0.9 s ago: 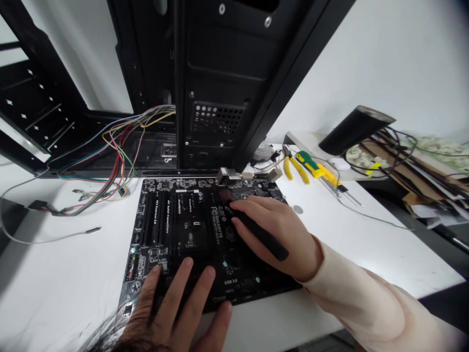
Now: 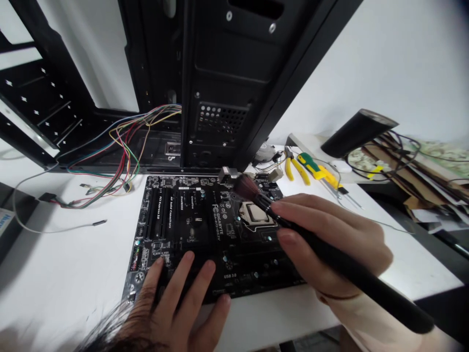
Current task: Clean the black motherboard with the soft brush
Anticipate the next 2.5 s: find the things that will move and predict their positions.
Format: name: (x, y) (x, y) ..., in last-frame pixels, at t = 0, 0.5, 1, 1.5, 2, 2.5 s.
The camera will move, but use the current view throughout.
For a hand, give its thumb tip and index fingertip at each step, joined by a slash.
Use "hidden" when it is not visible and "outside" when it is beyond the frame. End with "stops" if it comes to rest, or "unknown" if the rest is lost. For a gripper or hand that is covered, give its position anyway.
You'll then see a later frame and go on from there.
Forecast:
black-handled soft brush: (322, 250) (324, 302) outside (341, 302) (318, 324) (349, 307)
left hand: (210, 319)/(224, 300) (218, 351)/(227, 325) outside/(225, 332) outside/(224, 334) outside/(224, 335) outside/(224, 335)
right hand: (274, 226)/(269, 214) (268, 260)/(275, 273) (255, 326)/outside (269, 297)/(280, 319) (272, 311)/(282, 334) (283, 293)/(301, 317)

